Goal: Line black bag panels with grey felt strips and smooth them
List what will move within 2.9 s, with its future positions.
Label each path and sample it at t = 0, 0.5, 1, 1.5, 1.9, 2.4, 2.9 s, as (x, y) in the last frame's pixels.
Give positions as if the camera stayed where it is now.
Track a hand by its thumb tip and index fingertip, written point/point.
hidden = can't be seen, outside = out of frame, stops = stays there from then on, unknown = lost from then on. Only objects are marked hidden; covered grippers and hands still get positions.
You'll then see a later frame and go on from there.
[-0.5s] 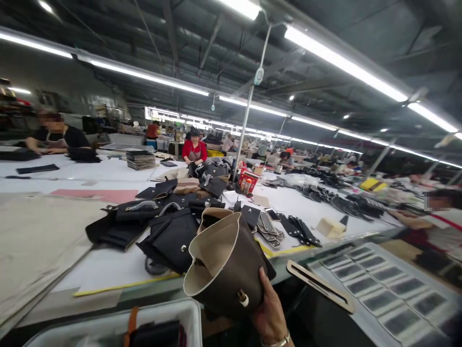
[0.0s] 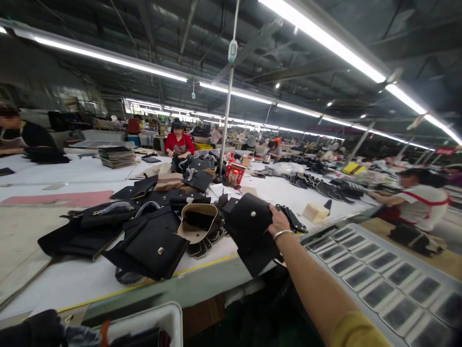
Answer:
dark leather bag with gold clasp: (250, 228) (244, 203) stops
black bag with pleated sides: hidden hidden (164, 209) (157, 221) stops
right hand: (269, 204)/(266, 206) (243, 243)/(244, 239) (194, 304)/(196, 291) outside outside outside outside

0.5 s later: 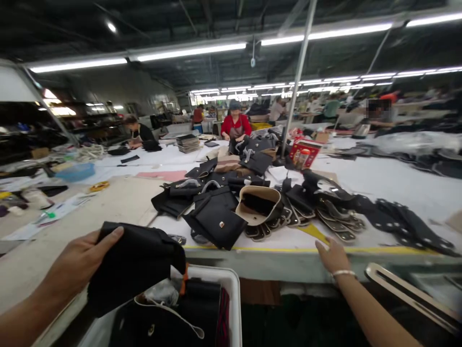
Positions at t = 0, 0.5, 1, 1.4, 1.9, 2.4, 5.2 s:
black bag with pleated sides: hidden (223, 189) (217, 199) stops
large black bag with cream edging: (166, 323) (166, 323) outside outside outside outside (281, 180)
black bag with beige lining: (204, 299) (204, 299) (204, 299) (204, 299) (204, 299) (204, 299) (177, 270)
right hand: (314, 239)/(315, 235) (252, 283)/(253, 272) (190, 344)/(193, 326) outside outside outside/(181, 335) (277, 209)/(285, 201)

